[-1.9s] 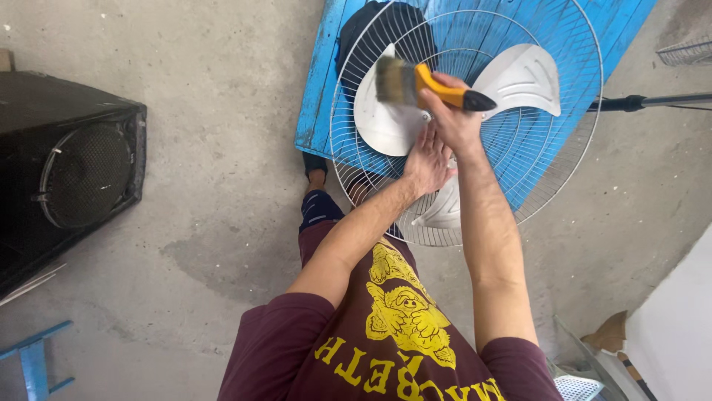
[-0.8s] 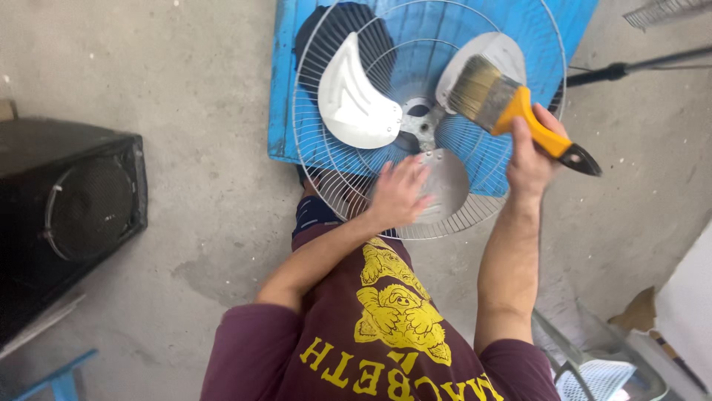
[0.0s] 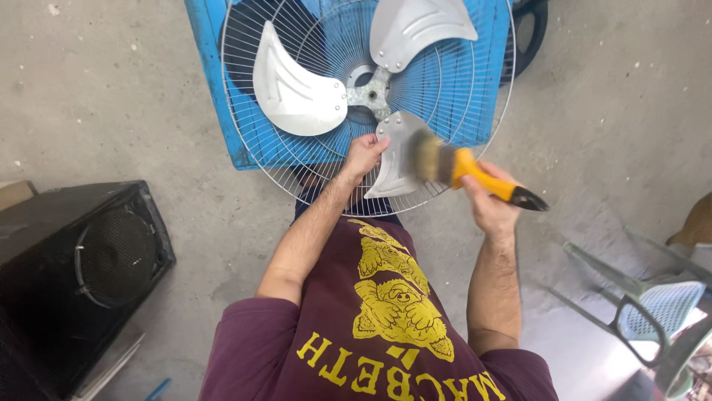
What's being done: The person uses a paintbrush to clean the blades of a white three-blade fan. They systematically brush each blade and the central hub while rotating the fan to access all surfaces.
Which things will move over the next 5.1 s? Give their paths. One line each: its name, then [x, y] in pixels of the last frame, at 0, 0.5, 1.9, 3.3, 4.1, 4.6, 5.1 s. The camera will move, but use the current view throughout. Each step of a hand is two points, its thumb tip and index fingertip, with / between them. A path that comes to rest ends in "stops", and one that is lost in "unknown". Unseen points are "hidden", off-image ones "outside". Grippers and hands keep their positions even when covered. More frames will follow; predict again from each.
yellow-handled paintbrush: [465, 169] [474, 192] [466, 120] [501, 50] [453, 75] [514, 76] [483, 74]
left hand: [388, 140]/[389, 145] [391, 140]/[386, 149] [379, 153]/[369, 161] [370, 152]/[365, 157] stops
right hand: [463, 181]/[475, 165] [466, 194]/[470, 194] [469, 127]/[484, 112] [489, 65]/[498, 54] [456, 77]/[462, 68] [504, 83]/[518, 75] [483, 82]/[492, 75]

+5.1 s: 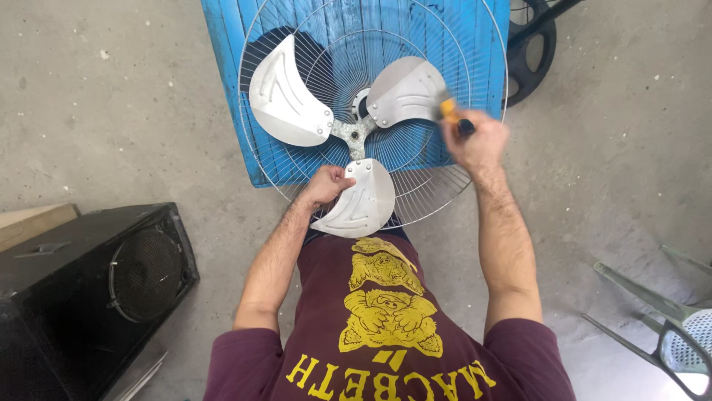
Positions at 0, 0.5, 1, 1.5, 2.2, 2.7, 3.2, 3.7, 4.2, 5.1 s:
yellow-handled paintbrush: [448, 110] [399, 103] [401, 108] [404, 151] [439, 151] [420, 96] [354, 48] [333, 71] [358, 62] [398, 128]
white three-blade fan propeller: [355, 135] [358, 131] [364, 129] [368, 127] [371, 125] [371, 123] [377, 128] [381, 130] [381, 130] [377, 117]
left hand: [353, 182]/[347, 186] [357, 179]/[347, 184] [362, 177]/[352, 182] [367, 174]/[353, 180] [369, 174]/[357, 178] [368, 171]/[357, 177] [373, 175]/[364, 178] [376, 178]/[365, 178] [377, 178]/[367, 179] [368, 171]/[358, 172]
right hand: [449, 117]/[457, 111] [396, 119]/[404, 107] [400, 123]/[407, 113] [402, 155]/[411, 142] [434, 148]/[437, 146] [421, 106]/[431, 91] [346, 66]/[357, 45] [344, 55]/[349, 51] [365, 53]/[369, 50] [404, 120]/[409, 107]

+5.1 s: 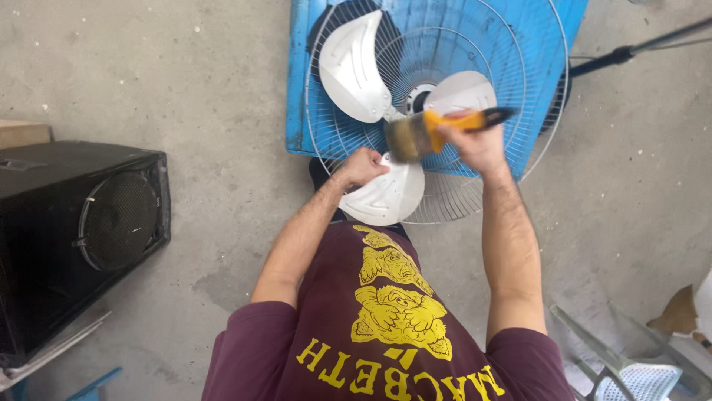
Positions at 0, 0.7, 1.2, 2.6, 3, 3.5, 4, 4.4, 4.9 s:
yellow-handled paintbrush: [438, 129] [639, 203] [646, 229] [392, 147] [409, 158] [433, 130] [476, 154] [447, 180] [470, 195]
white three-blade fan propeller: [405, 123] [430, 88] [420, 66] [380, 131] [383, 130] [379, 125] [378, 129] [375, 135] [377, 138]
left hand: [386, 171]/[375, 171] [428, 158]/[415, 164] [366, 101]/[365, 97] [307, 166]/[299, 157] [306, 167]/[294, 157] [303, 168]/[290, 160] [303, 171]/[292, 164] [301, 177]/[287, 169] [305, 180]/[289, 170]
right hand: [447, 122]/[453, 112] [653, 218]/[664, 208] [661, 243]/[672, 235] [396, 166]/[394, 155] [406, 169]/[412, 162] [427, 142]/[435, 138] [467, 160]/[480, 156] [450, 177]/[461, 178] [483, 194]/[485, 195]

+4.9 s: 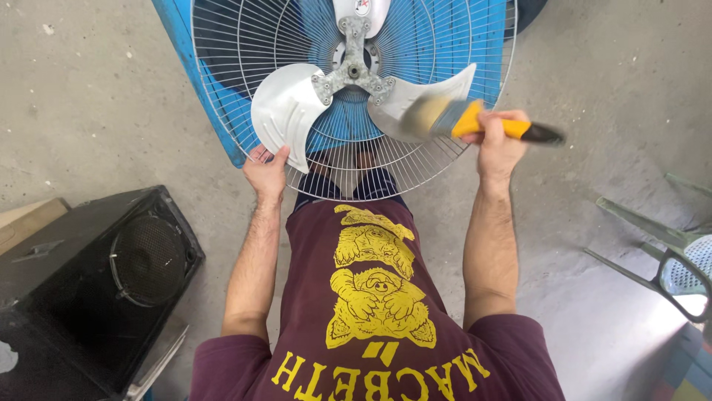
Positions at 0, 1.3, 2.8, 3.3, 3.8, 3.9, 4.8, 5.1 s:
yellow-handled paintbrush: [473, 121] [422, 138] [523, 27] [419, 104] [411, 112] [409, 127] [418, 98] [536, 38]
white three-blade fan propeller: [354, 71] [370, 68] [382, 59] [373, 50] [369, 54] [369, 55] [373, 44] [379, 46]
left hand: [287, 147]/[269, 141] [291, 141]/[276, 135] [321, 150]/[306, 145] [320, 145]/[303, 141] [321, 145]/[305, 140] [321, 144]/[305, 140] [326, 145]/[307, 139] [328, 145]/[308, 140]
right hand: [489, 116]/[493, 116] [437, 129]/[442, 123] [520, 35]/[522, 35] [423, 117]/[431, 102] [412, 127]/[421, 116] [408, 133]/[417, 122] [425, 104]/[434, 88] [522, 50]/[538, 39]

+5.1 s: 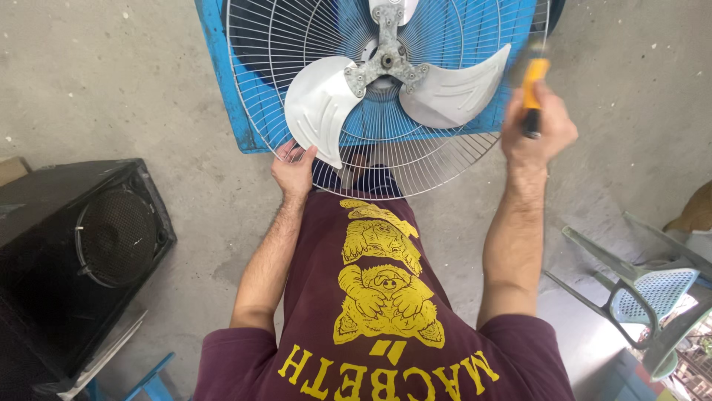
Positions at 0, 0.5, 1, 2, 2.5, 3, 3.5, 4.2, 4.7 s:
yellow-handled paintbrush: [533, 82] [503, 86] [528, 80] [364, 130] [336, 110] [344, 105] [359, 120] [411, 121] [439, 109]
white three-blade fan propeller: [386, 61] [389, 56] [391, 53] [396, 52] [402, 54] [402, 54] [402, 54] [402, 54] [395, 62]
left hand: [314, 148]/[293, 140] [315, 145]/[295, 137] [316, 143]/[296, 135] [319, 133]/[300, 122] [298, 126]/[304, 119] [295, 125]/[306, 118] [293, 123]/[304, 116] [308, 127]/[283, 120] [349, 155]/[332, 114]
right hand: [519, 90]/[535, 83] [493, 97]/[504, 90] [516, 95]/[531, 86] [369, 136]/[371, 118] [339, 116]/[344, 102] [348, 107]/[350, 96] [362, 119]/[367, 106] [412, 133]/[421, 122] [434, 116]/[447, 110]

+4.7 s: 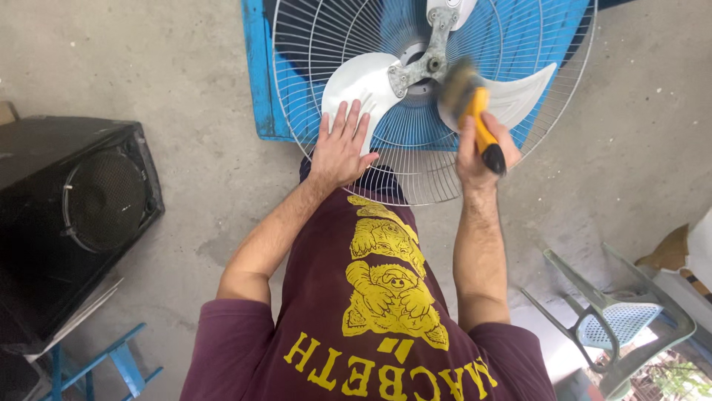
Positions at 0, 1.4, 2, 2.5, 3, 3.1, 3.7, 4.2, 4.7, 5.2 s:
yellow-handled paintbrush: [476, 111] outside outside outside [408, 29] [419, 8] [401, 34] [483, 42] [572, 107] [545, 94]
white three-blade fan propeller: [434, 63] [441, 71] [442, 83] [448, 79] [446, 83] [445, 83] [441, 86] [442, 79] [435, 76] [425, 60]
left hand: [378, 154]/[364, 113] [380, 154]/[375, 117] [379, 157]/[377, 122] [381, 160]/[376, 121] [381, 159]/[377, 120] [381, 159]/[376, 119] [380, 160]/[375, 122] [378, 157]/[372, 118] [374, 158]/[367, 116] [370, 152]/[358, 109]
right hand: [470, 118]/[484, 113] outside [420, 4]/outside outside [419, 45]/[410, 32] [423, 37]/[414, 19] [408, 48]/[410, 30] [480, 63]/[488, 57] [553, 114]/[561, 111] [529, 104]/[548, 95]

